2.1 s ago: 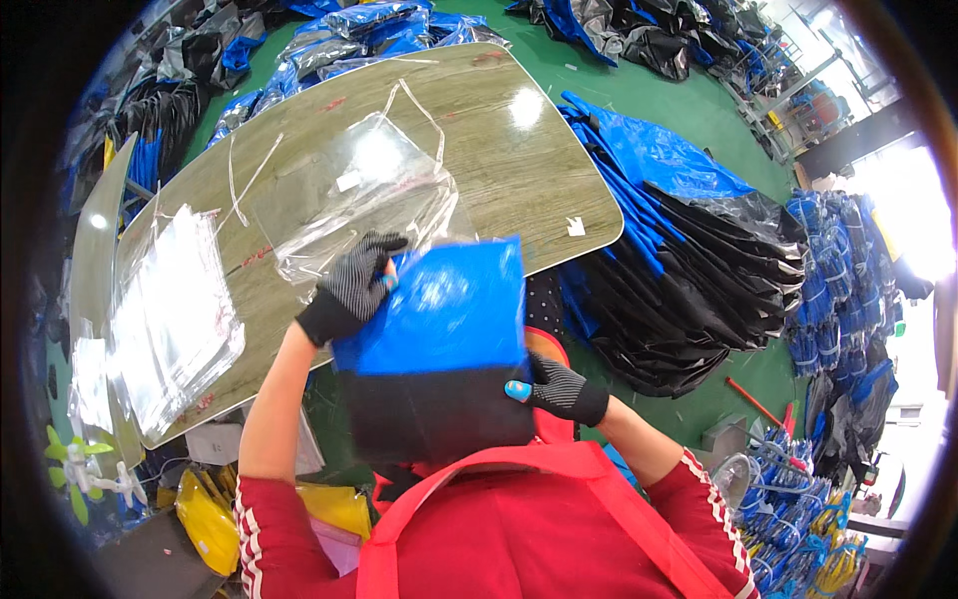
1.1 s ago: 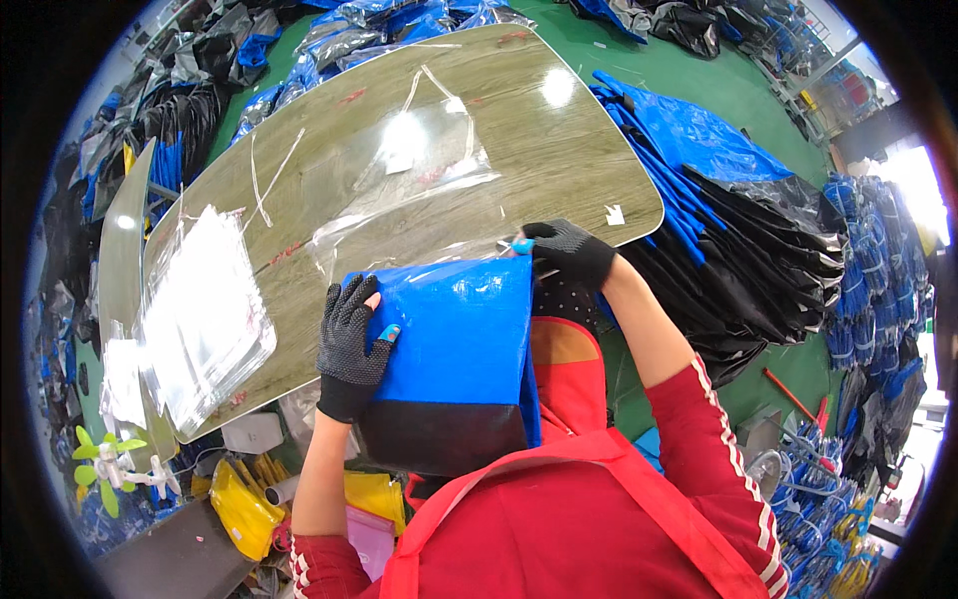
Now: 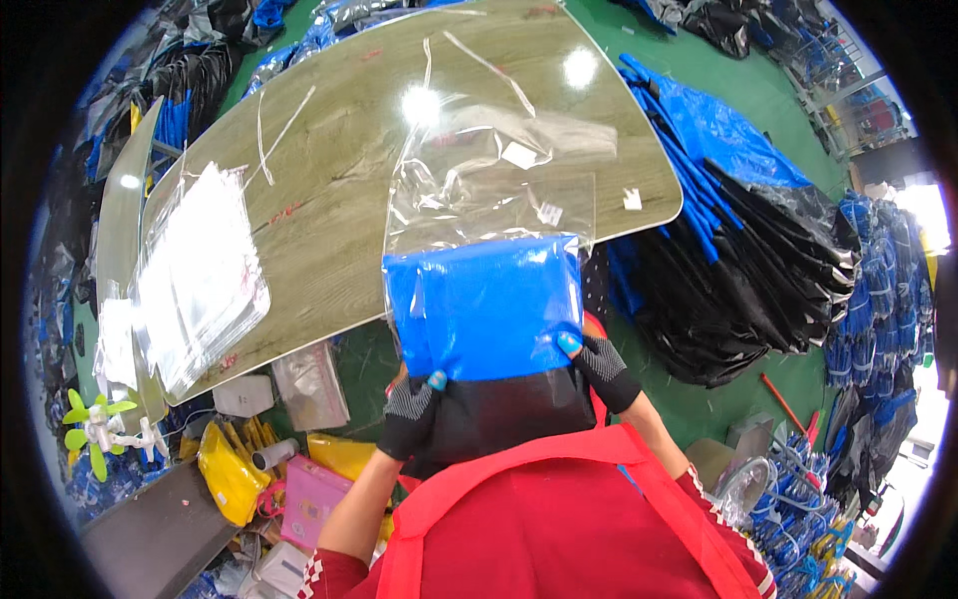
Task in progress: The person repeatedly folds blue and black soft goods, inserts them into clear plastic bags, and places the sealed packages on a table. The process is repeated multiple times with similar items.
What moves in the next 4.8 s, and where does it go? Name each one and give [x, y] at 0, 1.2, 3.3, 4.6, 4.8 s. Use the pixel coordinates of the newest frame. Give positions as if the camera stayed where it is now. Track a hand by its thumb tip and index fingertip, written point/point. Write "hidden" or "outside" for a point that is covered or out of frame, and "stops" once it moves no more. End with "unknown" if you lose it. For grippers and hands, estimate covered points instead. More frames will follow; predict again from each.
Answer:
blue and black tarp bag: [486, 344] [483, 352] [349, 99] [466, 304] [473, 309]
clear plastic bag: [491, 240] [475, 288] [350, 78] [463, 264] [469, 274]
thin adhesive backing strip: hidden hidden hidden [535, 40] [540, 62]
left hand: [436, 384]/[425, 367] [447, 439]/[436, 409] [142, 171]/[140, 143] [346, 166]/[374, 162] [334, 171]/[354, 175]
right hand: [570, 350]/[558, 352] [548, 424]/[544, 390] [646, 19]/outside [521, 22]/[528, 21] [643, 48]/[654, 47]

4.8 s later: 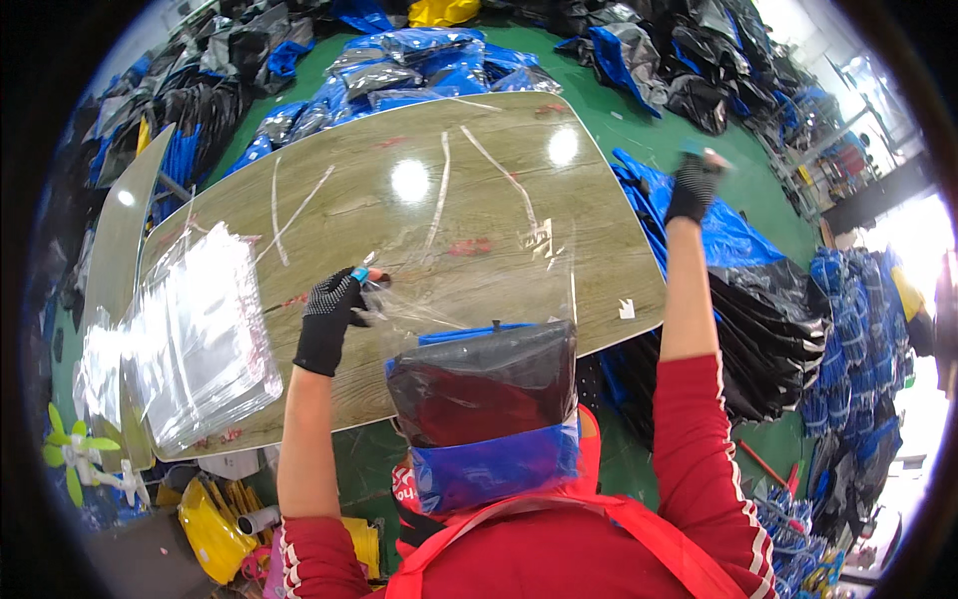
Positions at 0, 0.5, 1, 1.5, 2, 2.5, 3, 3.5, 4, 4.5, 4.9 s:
blue and black tarp bag: [486, 413] [483, 421] [481, 425] [451, 157] hidden hidden hidden hidden hidden hidden hidden
clear plastic bag: [484, 382] [484, 414] [480, 416] [444, 145] hidden hidden hidden hidden hidden hidden hidden
blue and black tarp bag: [741, 255] [741, 255] [741, 255] [741, 255] [736, 244] [729, 285] [632, 338] [493, 324] [457, 317] [433, 326] [445, 313]
thin adhesive backing strip: [555, 176] [558, 223] [558, 223] [558, 223] [558, 223] [558, 223] hidden hidden hidden hidden hidden
left hand: [360, 272]/[376, 275] [360, 391]/[370, 388] [397, 371]/[358, 324] [333, 170]/[355, 169] [390, 394]/[397, 382] [449, 274]/[475, 287] [417, 256]/[416, 213] [201, 315]/[195, 306] [221, 340]/[238, 333] [216, 350]/[201, 354] [509, 304]/[505, 257]
right hand: [643, 158]/[652, 155] [571, 377]/[557, 360] [531, 349]/[524, 321] [779, 212]/[785, 198] [713, 271]/[723, 258] [748, 444]/[750, 434] [759, 368]/[770, 371] [688, 238]/[702, 231] [635, 253]/[640, 253] [669, 268]/[674, 270] [617, 264]/[635, 255]

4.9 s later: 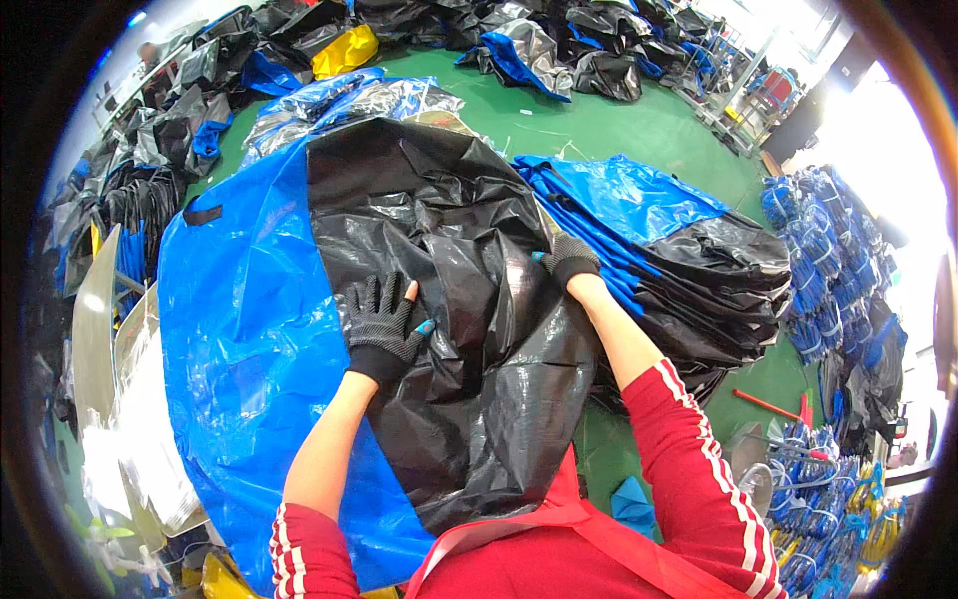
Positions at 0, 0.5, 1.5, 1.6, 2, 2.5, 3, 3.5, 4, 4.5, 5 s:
blue and black tarp bag: [374, 344] [377, 345] [392, 335] [393, 334] [389, 345] [354, 346] [376, 357] [388, 376] [407, 389] [403, 390] [410, 369]
left hand: [428, 321]/[413, 278] [426, 326]/[408, 281] [499, 313]/[476, 259] [500, 314]/[477, 259] [514, 314]/[488, 264] [391, 386]/[358, 344] [382, 323]/[354, 293] [370, 410]/[340, 382] [136, 435]/[179, 427] [184, 376]/[188, 371] [437, 371]/[435, 327]
right hand: [533, 253]/[551, 239] [521, 254]/[546, 242] [579, 231]/[598, 173] [587, 258]/[601, 185] [540, 305]/[526, 262] [379, 103]/[396, 76] [512, 397]/[488, 364] [572, 404]/[541, 399] [599, 391]/[583, 387] [594, 391]/[578, 391] [526, 305]/[506, 259]

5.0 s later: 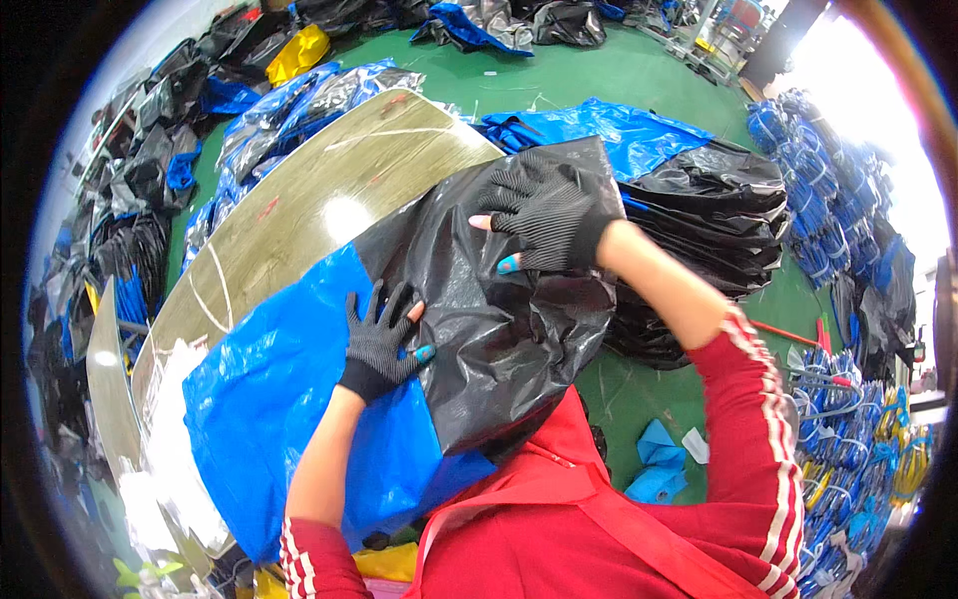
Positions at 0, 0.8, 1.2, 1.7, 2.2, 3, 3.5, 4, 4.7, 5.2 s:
blue and black tarp bag: [404, 344] [423, 296] [433, 318] [419, 325] [401, 350] [367, 376] [378, 361] [346, 392] [403, 337] [399, 325]
left hand: [432, 341]/[423, 298] [495, 278]/[489, 225] [536, 278]/[520, 225] [519, 294]/[536, 262] [431, 363]/[431, 320] [290, 517]/[261, 513] [238, 529]/[214, 529] [230, 535]/[233, 532] [264, 447]/[246, 427] [462, 310]/[427, 265]
right hand: [505, 259]/[476, 217] [585, 180]/[581, 176] [561, 211]/[596, 141] [542, 228]/[546, 213] [456, 205]/[470, 191] [471, 192]/[487, 178] [479, 199]/[496, 187] [483, 196]/[501, 186] [469, 213]/[492, 197] [511, 188]/[505, 155]

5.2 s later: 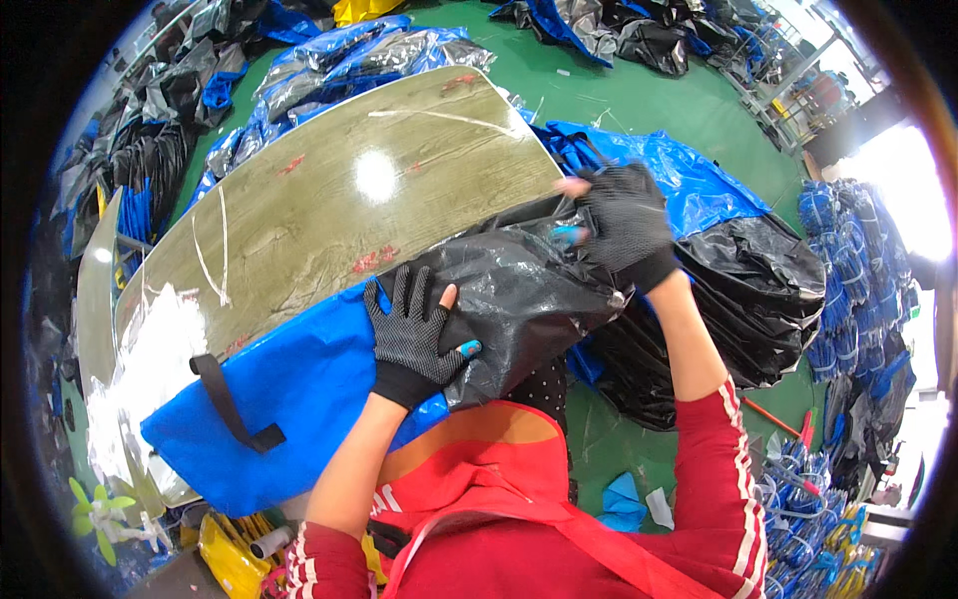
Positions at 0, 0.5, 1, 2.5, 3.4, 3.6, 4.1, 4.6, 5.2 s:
blue and black tarp bag: [404, 344] [418, 332] [352, 386] [423, 360] [448, 390] [462, 380] [427, 301] [450, 289] [470, 363]
clear plastic bag: hidden hidden hidden hidden hidden hidden [173, 403] [285, 370] [302, 363]
left hand: [476, 345]/[451, 284] [511, 318]/[484, 258] [380, 367]/[360, 316] [512, 333]/[487, 293] [447, 312]/[467, 281] [371, 335]/[395, 303] [179, 355]/[165, 355] [323, 426]/[321, 402] [325, 387]/[313, 380]
right hand: [565, 226]/[570, 186] [573, 273]/[572, 249] [417, 439]/[385, 378] [413, 463]/[400, 438] [542, 395]/[529, 379] [565, 354]/[560, 322] [518, 324]/[505, 309] [558, 332]/[538, 301] [567, 352]/[541, 321]

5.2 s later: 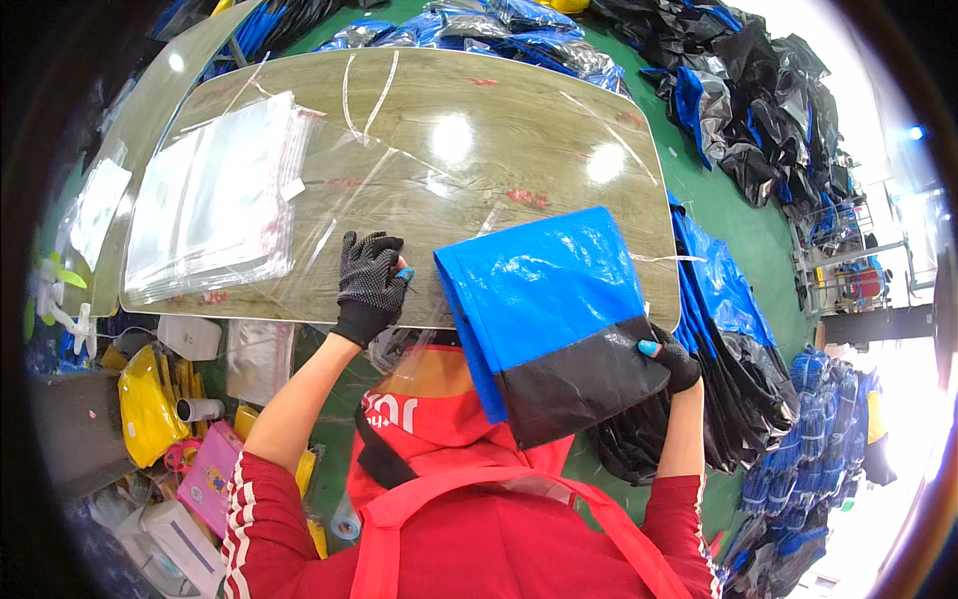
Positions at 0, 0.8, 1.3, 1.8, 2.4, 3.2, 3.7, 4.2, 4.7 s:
blue and black tarp bag: [554, 322] [548, 324] [547, 326] [511, 328] [431, 368] [433, 373] [446, 375] [452, 378] [476, 388]
clear plastic bag: [401, 240] [404, 241] [406, 240] [392, 219] [380, 211] [471, 209] [488, 212] [505, 228] [507, 279]
left hand: [408, 274]/[402, 260] [402, 260]/[399, 254] [414, 266]/[402, 257] [402, 237]/[400, 234] [387, 297]/[385, 286] [368, 277]/[371, 265] [377, 282]/[378, 275] [391, 295]/[386, 286] [399, 391]/[402, 381]
right hand: [644, 347]/[624, 319] [640, 338]/[621, 321] [637, 340]/[621, 325] [585, 362]/[573, 338] [468, 256]/[466, 261] [550, 313]/[545, 327] [563, 328]/[559, 335] [555, 363]/[556, 352] [541, 419]/[541, 387]

